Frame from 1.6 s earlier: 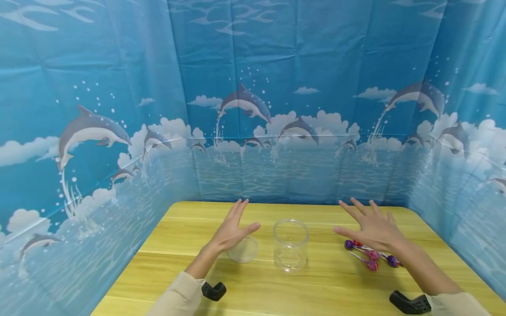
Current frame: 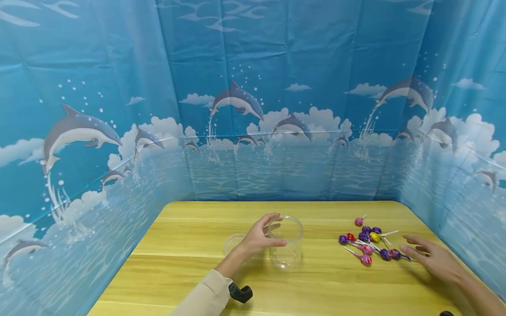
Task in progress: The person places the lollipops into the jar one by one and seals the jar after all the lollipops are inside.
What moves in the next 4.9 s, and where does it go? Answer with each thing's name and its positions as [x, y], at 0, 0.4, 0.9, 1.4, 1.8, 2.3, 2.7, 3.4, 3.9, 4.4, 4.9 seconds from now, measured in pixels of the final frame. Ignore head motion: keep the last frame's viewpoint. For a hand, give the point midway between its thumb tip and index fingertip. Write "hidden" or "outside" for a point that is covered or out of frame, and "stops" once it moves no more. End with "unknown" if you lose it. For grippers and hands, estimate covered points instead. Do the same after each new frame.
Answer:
purple and red lollipop: [395, 255] [395, 255] [395, 255] [393, 233] [370, 219] [342, 208] [330, 205] [298, 209] [281, 222] [273, 229] [272, 236]
right hand: [410, 241] [411, 256] [413, 254] [412, 235] [388, 223] [360, 210] [347, 206] [315, 209] [295, 218] [285, 226] [280, 233]

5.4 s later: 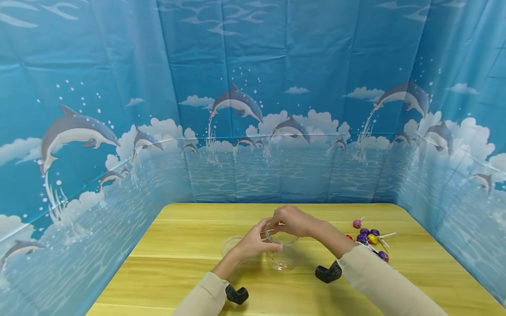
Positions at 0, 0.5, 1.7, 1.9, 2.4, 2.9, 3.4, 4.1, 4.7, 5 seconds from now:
purple lollipop: [362, 239] [362, 239] [362, 239] [362, 239] [362, 239] [362, 239] [362, 239] [359, 238] [354, 230] [346, 227]
right hand: [279, 232] [288, 225] [328, 221] [335, 222] [354, 230] [373, 242] [378, 248] [381, 244] [376, 230] [367, 226]

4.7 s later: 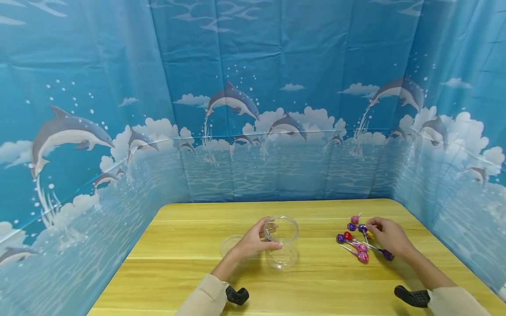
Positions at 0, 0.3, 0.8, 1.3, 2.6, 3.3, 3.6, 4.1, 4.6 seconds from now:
purple lollipop: [352, 226] [344, 224] [322, 217] [299, 214] [269, 238] [271, 252] stops
right hand: [374, 226] [364, 222] [342, 214] [320, 210] [277, 232] [275, 236] [277, 233] [289, 224] [303, 220]

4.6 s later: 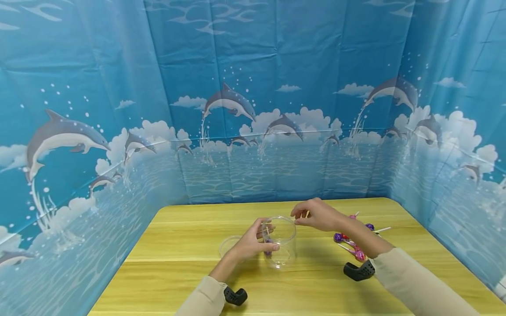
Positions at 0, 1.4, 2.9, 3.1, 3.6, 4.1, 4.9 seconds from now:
purple lollipop: [385, 253] [385, 253] [373, 246] [366, 236] [349, 230] [332, 225] [304, 215]
right hand: [300, 220] [361, 234] [373, 231] [374, 225] [360, 218] [347, 212] [319, 203]

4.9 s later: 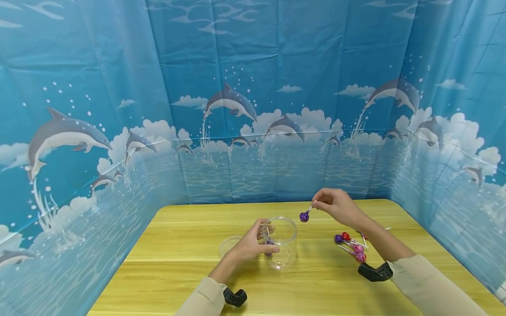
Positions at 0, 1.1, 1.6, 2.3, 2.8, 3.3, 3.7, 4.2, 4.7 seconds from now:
purple lollipop: [304, 216] [278, 232] [276, 234] [281, 247] stops
right hand: [320, 204] [284, 222] [279, 226] [279, 227] [284, 222] [302, 219] [315, 219] [340, 218] [362, 217]

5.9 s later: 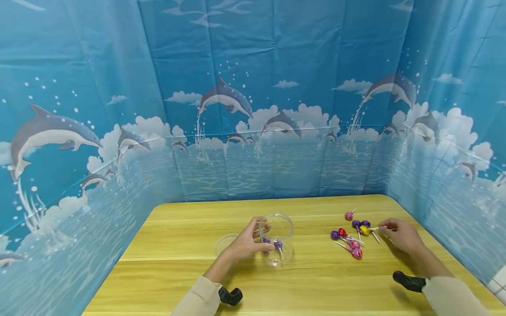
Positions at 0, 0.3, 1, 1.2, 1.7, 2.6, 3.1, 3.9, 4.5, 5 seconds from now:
yellow lollipop: [364, 230] [366, 230] [359, 219] [355, 218] [339, 213] [294, 210] [275, 225] [269, 243] [274, 255] [274, 255]
right hand: [387, 226] [389, 227] [382, 217] [376, 214] [360, 209] [313, 202] [292, 215] [278, 236] [275, 231] [287, 221]

